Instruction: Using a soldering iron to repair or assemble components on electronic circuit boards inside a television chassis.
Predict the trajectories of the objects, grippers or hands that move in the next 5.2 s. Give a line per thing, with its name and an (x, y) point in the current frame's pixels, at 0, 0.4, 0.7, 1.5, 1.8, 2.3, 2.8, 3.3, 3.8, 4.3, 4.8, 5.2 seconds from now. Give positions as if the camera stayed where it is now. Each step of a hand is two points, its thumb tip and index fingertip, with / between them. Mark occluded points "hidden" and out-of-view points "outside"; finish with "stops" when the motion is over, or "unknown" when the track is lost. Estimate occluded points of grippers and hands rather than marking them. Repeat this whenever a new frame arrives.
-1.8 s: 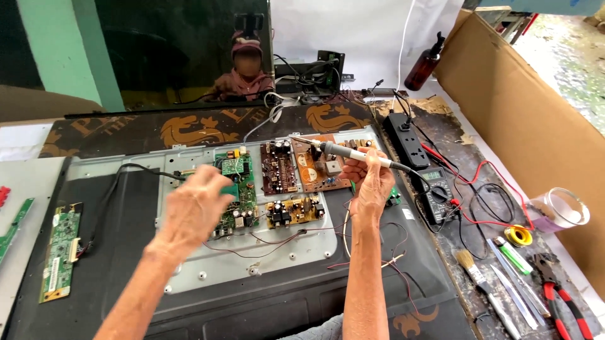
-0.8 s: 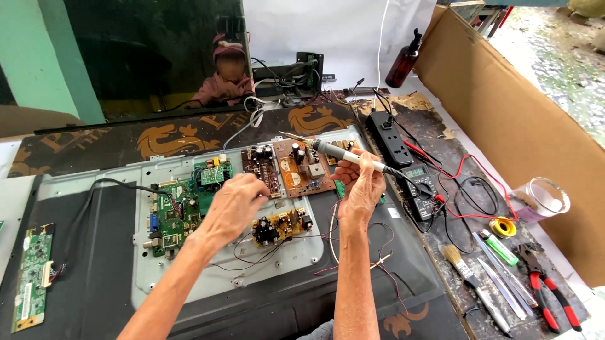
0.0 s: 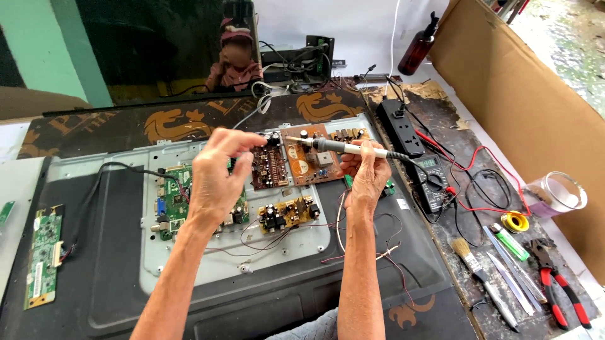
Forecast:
soldering iron with grey and white handle: (344, 147) (331, 156) (322, 162) (316, 158) (320, 158) (324, 153) stops
left hand: (249, 156)/(264, 144) (173, 170)/(173, 154) (174, 176)/(176, 164) outside outside outside outside outside outside outside outside outside
right hand: (365, 143)/(354, 144) (347, 144)/(337, 149) (338, 147)/(328, 154) (334, 146)/(325, 152) (339, 146)/(329, 151) stops

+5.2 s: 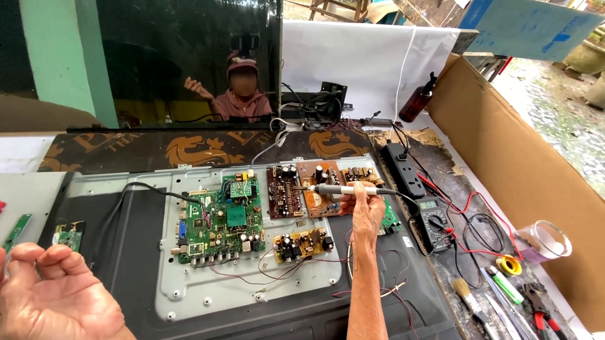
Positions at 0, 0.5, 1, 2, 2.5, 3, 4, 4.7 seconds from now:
left hand: (18, 258)/outside (8, 266)/outside (6, 268)/outside (76, 262)/(102, 226) unknown

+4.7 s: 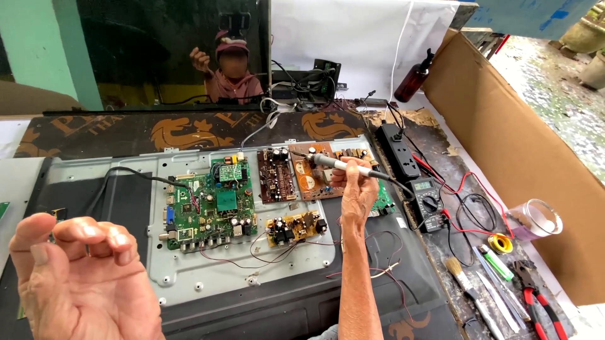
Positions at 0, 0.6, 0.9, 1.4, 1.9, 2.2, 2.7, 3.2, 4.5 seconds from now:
soldering iron with grey and white handle: (337, 164) (353, 170) (351, 171) (352, 172) (350, 168) (348, 169) (330, 173) stops
left hand: (48, 247)/(45, 223) (34, 244)/(35, 224) (38, 244)/(56, 234) (41, 242)/(61, 239) (41, 240)/(59, 237) (26, 243)/(26, 231) (15, 245)/(4, 229) (10, 246)/outside (276, 233)/(270, 213)
right hand: (353, 162)/(343, 161) (374, 164)/(360, 165) (373, 164)/(358, 165) (373, 164)/(359, 166) (369, 163)/(355, 165) (369, 163)/(355, 165) (352, 162)/(338, 168) (350, 162)/(336, 169) (350, 163)/(340, 167)

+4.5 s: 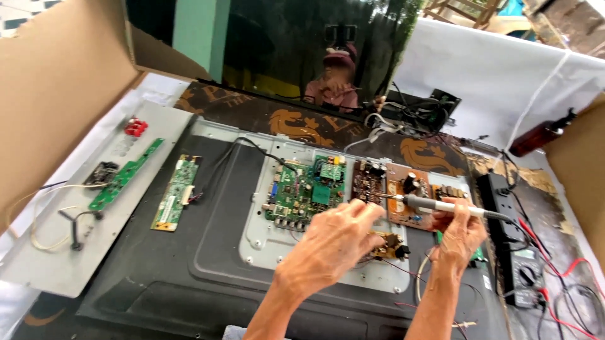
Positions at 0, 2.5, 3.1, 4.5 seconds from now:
left hand: (381, 239)/(379, 219) (237, 170)/(246, 149) (266, 163)/(267, 154) (247, 166)/(245, 159)
right hand: (459, 199)/(445, 200) (468, 203)/(452, 203) (471, 203)/(451, 203) (464, 201)/(446, 201)

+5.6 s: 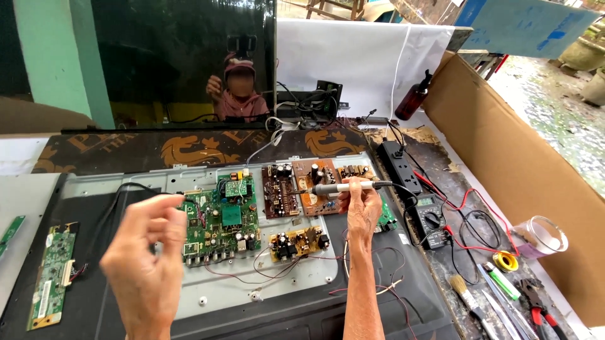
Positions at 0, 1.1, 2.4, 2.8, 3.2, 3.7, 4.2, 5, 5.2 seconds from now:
soldering iron with grey and white handle: (336, 188) (335, 187) (330, 188) (327, 190) (325, 190) (321, 190) (336, 186) stops
left hand: (178, 211)/(179, 200) (32, 253)/(24, 227) (19, 259)/(5, 238) (34, 250)/(27, 228) (50, 250)/(42, 226) (57, 247)/(52, 224) (53, 245)/(86, 242) (51, 246)/(82, 241) (54, 243)/(88, 244)
right hand: (355, 179)/(342, 183) (354, 178)/(342, 183) (351, 179)/(339, 183) (346, 179)/(334, 184) (344, 181)/(332, 185) (339, 180)/(327, 186) (356, 180)/(344, 182) stops

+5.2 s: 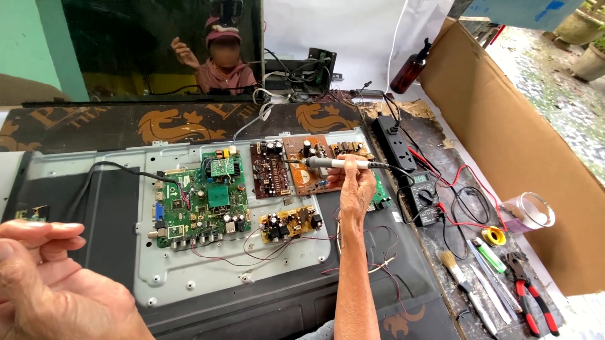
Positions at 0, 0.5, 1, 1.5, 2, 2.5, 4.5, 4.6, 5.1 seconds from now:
soldering iron with grey and white handle: (331, 163) (343, 169) (343, 175) (338, 171) (339, 172) (333, 171) stops
left hand: (3, 238)/(49, 236) (8, 244)/(47, 236) (3, 241)/(48, 236) outside/(11, 215) outside/(14, 225) outside/(0, 218) unknown
right hand: (351, 157)/(337, 160) (369, 157)/(352, 162) (367, 157)/(350, 168) (362, 158)/(346, 164) (364, 160)/(348, 165) (357, 158)/(343, 164) (348, 159)/(336, 163) (352, 156)/(341, 163) (354, 156)/(340, 164)

